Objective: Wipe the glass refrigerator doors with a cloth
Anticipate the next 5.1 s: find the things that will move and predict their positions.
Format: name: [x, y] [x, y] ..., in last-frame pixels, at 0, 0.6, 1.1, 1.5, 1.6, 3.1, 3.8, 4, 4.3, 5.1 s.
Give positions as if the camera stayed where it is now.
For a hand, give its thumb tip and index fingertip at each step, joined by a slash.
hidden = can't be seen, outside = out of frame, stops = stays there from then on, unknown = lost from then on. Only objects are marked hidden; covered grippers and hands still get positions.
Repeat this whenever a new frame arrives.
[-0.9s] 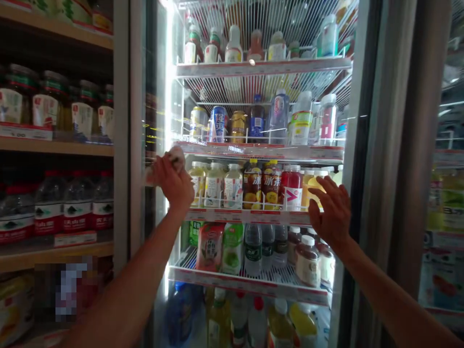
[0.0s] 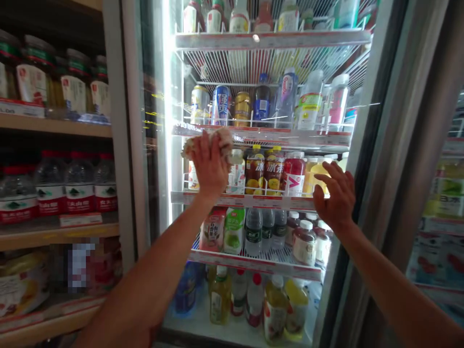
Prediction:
beige cleaning cloth: [213, 146] [161, 160] [165, 173] [170, 181] [200, 182] [292, 164] [326, 230] [294, 212] [271, 231] [261, 212]
left hand: [218, 158]/[209, 136] [190, 162]/[179, 146] [191, 181]/[179, 164] [193, 191]/[186, 175] [210, 196]/[209, 180] [294, 177]/[309, 161] [325, 243]/[345, 240] [287, 229]/[306, 223] [268, 253]/[283, 243] [204, 237]/[199, 216]
right hand: [316, 186]/[312, 176] [317, 186]/[311, 176] [316, 186]/[311, 175] [317, 186]/[312, 177] [317, 186]/[313, 177] [361, 210]/[379, 183] [369, 251]/[372, 229] [349, 253]/[349, 232] [287, 260]/[283, 243] [256, 229]/[247, 214]

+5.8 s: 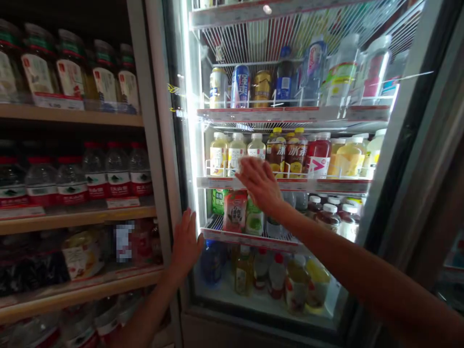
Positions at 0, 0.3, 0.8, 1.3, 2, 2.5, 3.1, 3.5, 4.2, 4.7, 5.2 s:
beige cleaning cloth: [250, 170] [209, 217] [191, 200] [248, 192] [300, 204] [358, 208] [345, 239] [307, 242] [274, 225] [257, 225] [271, 183]
left hand: [198, 232]/[195, 212] [189, 238]/[189, 218] [174, 241]/[173, 219] [202, 236]/[202, 215] [255, 235]/[258, 214] [281, 249]/[288, 231] [284, 251]/[292, 233] [274, 245]/[276, 225] [251, 242]/[247, 223] [234, 236]/[229, 218] [235, 227]/[229, 207]
right hand: [244, 192]/[233, 180] [210, 223]/[197, 219] [192, 216]/[180, 210] [248, 217]/[236, 206] [303, 225]/[290, 213] [353, 236]/[348, 218] [346, 250]/[343, 235] [311, 249]/[297, 236] [276, 239]/[265, 228] [260, 233]/[248, 225] [270, 207]/[260, 194]

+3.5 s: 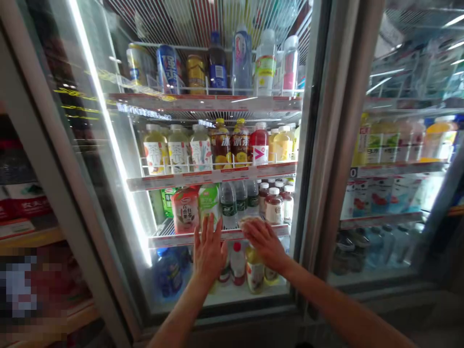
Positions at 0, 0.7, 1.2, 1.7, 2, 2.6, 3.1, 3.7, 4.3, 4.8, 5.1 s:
beige cleaning cloth: [252, 226] [219, 218] [201, 222] [209, 175] [196, 210] [193, 188] [193, 186] [131, 180] [196, 148] [119, 102] [192, 109]
left hand: [222, 238]/[219, 218] [199, 241]/[190, 222] [179, 240]/[166, 222] [178, 229]/[163, 210] [180, 226]/[166, 207] [175, 218]/[162, 198] [199, 199]/[197, 183] [157, 180]/[142, 160] [186, 156]/[192, 138] [167, 126]/[166, 100] [184, 118]/[186, 93]
right hand: [255, 232]/[243, 223] [222, 231]/[210, 223] [205, 230]/[191, 224] [211, 201]/[197, 189] [205, 217]/[187, 211] [198, 200]/[183, 191] [240, 185]/[226, 173] [255, 178]/[248, 161] [258, 176]/[251, 157] unknown

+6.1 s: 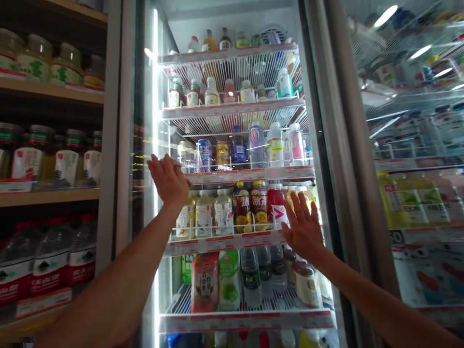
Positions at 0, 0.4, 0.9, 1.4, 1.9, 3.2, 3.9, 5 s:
beige cleaning cloth: [170, 168] [194, 148] [281, 140] [327, 222] [284, 183] [265, 245] [223, 249] [184, 263]
left hand: [193, 169]/[189, 153] [215, 154]/[215, 141] [280, 152]/[286, 137] [321, 216]/[338, 211] [291, 215]/[307, 202] [262, 254]/[281, 246] [228, 264]/[242, 253] [196, 274]/[199, 257]
right hand: [284, 221]/[287, 201] [284, 221]/[287, 200] [326, 226]/[318, 204] [365, 218]/[369, 194] [339, 226]/[343, 205] [318, 239]/[320, 220] [286, 256]/[283, 237] [286, 256]/[283, 239]

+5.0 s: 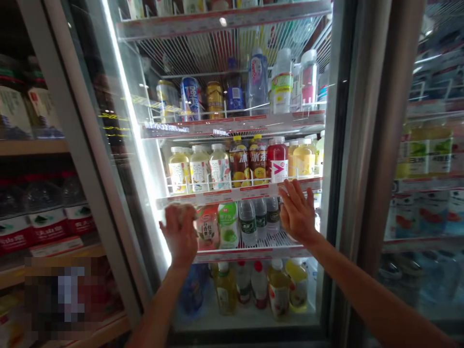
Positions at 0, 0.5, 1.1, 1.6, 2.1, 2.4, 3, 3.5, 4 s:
beige cleaning cloth: [181, 216] [146, 220] [193, 209] [145, 182] [160, 164] [122, 157] [188, 146] [145, 127] [197, 121]
left hand: [195, 224]/[195, 210] [177, 221]/[170, 206] [192, 213]/[195, 200] [170, 191]/[166, 176] [178, 173]/[174, 155] [156, 164]/[147, 146] [183, 152]/[186, 134] [179, 136]/[167, 118] [209, 137]/[207, 117]

